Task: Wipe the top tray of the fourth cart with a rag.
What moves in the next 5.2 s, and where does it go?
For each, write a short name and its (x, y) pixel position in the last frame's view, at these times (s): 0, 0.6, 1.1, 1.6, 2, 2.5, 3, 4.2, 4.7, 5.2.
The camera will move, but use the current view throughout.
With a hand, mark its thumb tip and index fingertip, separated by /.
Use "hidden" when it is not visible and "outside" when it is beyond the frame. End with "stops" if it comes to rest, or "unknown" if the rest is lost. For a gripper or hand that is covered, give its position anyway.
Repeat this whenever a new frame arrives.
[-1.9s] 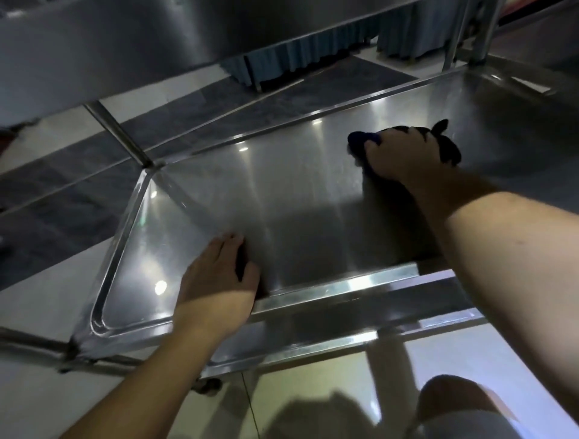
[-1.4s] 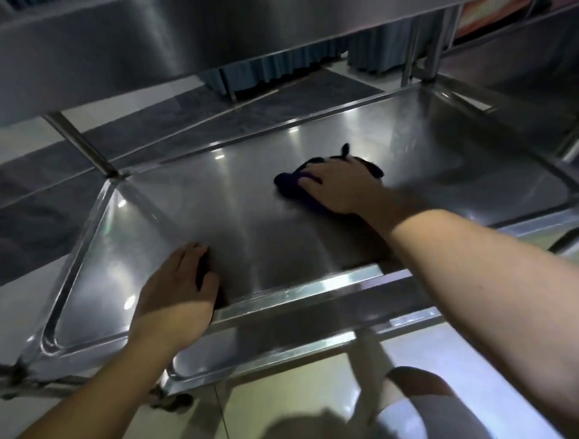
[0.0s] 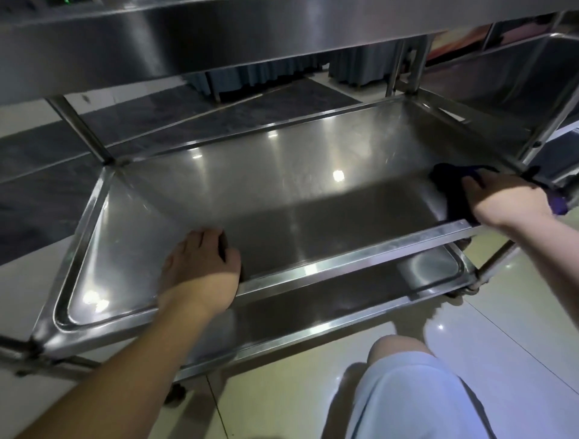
dark purple rag: (479, 188) (324, 231) (322, 229) (321, 228) (307, 239) (305, 300) (281, 313) (193, 349) (255, 282) (195, 291)
left hand: (225, 247)/(217, 232) (227, 248)/(219, 232) (230, 247)/(217, 224) (233, 244)/(219, 224) (231, 236)/(227, 240) (235, 233)/(239, 226) (236, 337)/(243, 321) (153, 360)/(153, 353) (150, 358)/(145, 367) (148, 364)/(143, 370)
right hand: (466, 175)/(474, 182) (303, 237)/(308, 225) (303, 225)/(308, 213) (303, 228)/(306, 217) (302, 236)/(312, 236) (300, 291)/(303, 294) (267, 287)/(276, 307) (169, 358)/(165, 340) (240, 280)/(252, 271) (175, 293)/(186, 288)

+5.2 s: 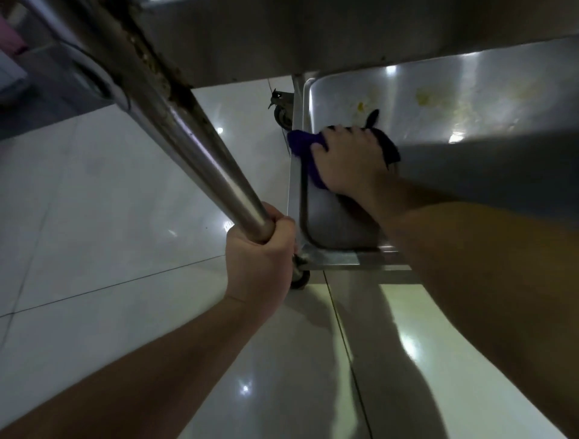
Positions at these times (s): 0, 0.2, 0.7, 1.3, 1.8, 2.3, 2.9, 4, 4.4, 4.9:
dark purple rag: (342, 152) (310, 190) (475, 218) (486, 229) outside outside outside outside outside outside
left hand: (287, 226)/(286, 231) (286, 225)/(280, 230) (282, 221)/(287, 229) (305, 246)/(281, 250) (448, 249)/(438, 249) (526, 207)/(481, 199) (494, 211)/(468, 184) (507, 212)/(473, 183) (512, 210)/(474, 186) (493, 210)/(468, 188)
right hand: (317, 144)/(327, 146) (285, 186)/(283, 169) (458, 229)/(453, 199) (472, 230)/(456, 198) (575, 239)/(564, 210) (574, 229)/(565, 187) outside outside outside outside

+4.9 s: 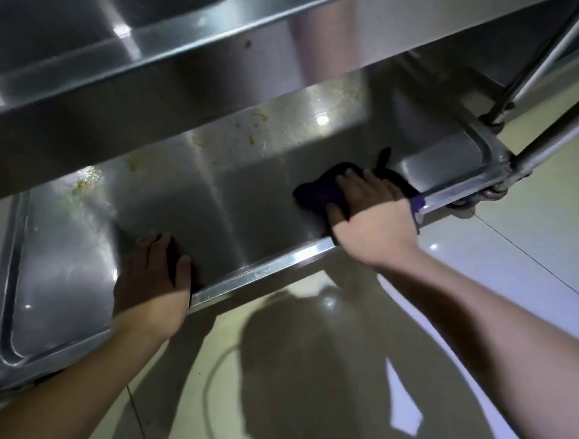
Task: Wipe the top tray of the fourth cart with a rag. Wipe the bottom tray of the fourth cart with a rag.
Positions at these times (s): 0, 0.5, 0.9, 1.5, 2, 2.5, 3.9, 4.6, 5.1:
dark purple rag: (355, 195) (435, 168) (228, 252) (215, 261) (75, 318) (72, 358) hidden hidden hidden
left hand: (180, 260)/(168, 243) (179, 257)/(168, 240) (165, 262)/(169, 253) (51, 400)/(58, 388) (35, 407)/(56, 382) (32, 413)/(26, 363) unknown
right hand: (334, 207)/(344, 185) (414, 162)/(426, 168) (207, 273)/(214, 245) (198, 267)/(215, 243) (35, 350)/(71, 304) (43, 352)/(99, 347) unknown

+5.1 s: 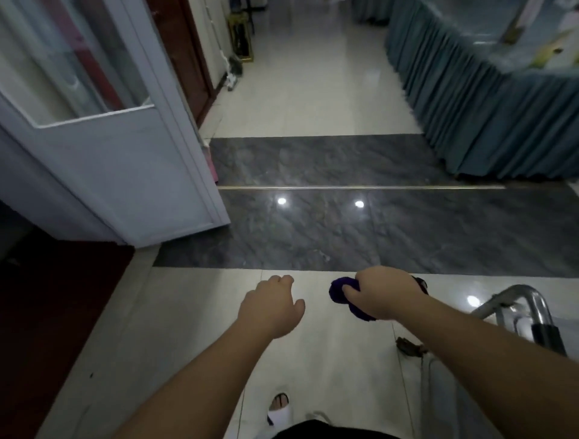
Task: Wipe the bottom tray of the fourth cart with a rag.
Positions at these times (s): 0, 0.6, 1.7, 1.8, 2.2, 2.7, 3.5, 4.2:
dark purple rag: (357, 295) (402, 192) (556, 160) outside outside outside outside outside
left hand: (302, 297)/(290, 277) (361, 186)/(356, 182) (537, 134)/(537, 137) (564, 136)/(564, 140) outside outside outside outside
right hand: (345, 284)/(367, 299) (397, 181)/(410, 198) (559, 150)/(555, 168) outside outside outside outside outside

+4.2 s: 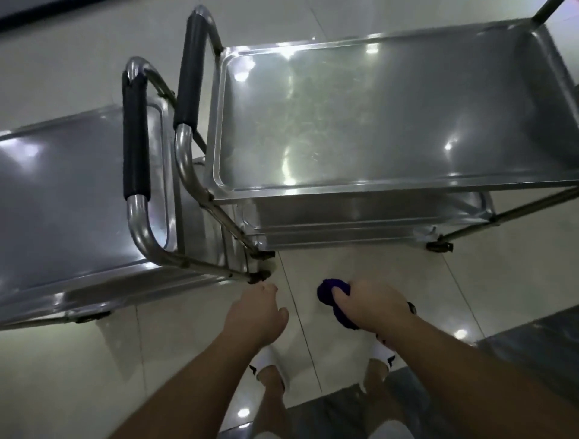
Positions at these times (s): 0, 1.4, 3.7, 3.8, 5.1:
dark purple rag: (344, 300) (283, 245) (269, 231) (283, 228) (348, 237)
left hand: (285, 305)/(274, 286) (261, 256)/(255, 256) unknown
right hand: (334, 284)/(351, 308) (279, 243)/(285, 245) (263, 234)/(263, 226) (277, 228)/(279, 223) (342, 238)/(345, 227)

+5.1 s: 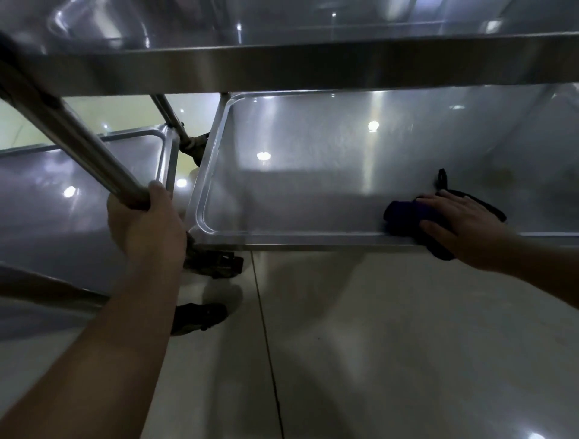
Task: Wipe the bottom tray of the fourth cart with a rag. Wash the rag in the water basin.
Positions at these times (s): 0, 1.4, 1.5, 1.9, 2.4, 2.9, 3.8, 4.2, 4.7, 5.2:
dark purple rag: (432, 220) outside outside (428, 187) (534, 138) (480, 169) (456, 224) (492, 251) outside hidden
left hand: (151, 183)/(138, 185) (405, 202)/(379, 185) (407, 202)/(380, 184) (395, 197)/(377, 182) (399, 205)/(377, 180) (401, 203)/(375, 183) (398, 204)/(373, 188) (403, 200)/(383, 184) (403, 334)/(381, 293) unknown
right hand: (419, 217)/(418, 199) outside outside (418, 193)/(416, 179) (520, 126)/(531, 136) (471, 170)/(468, 161) (451, 225)/(454, 218) (476, 257)/(485, 247) outside unknown

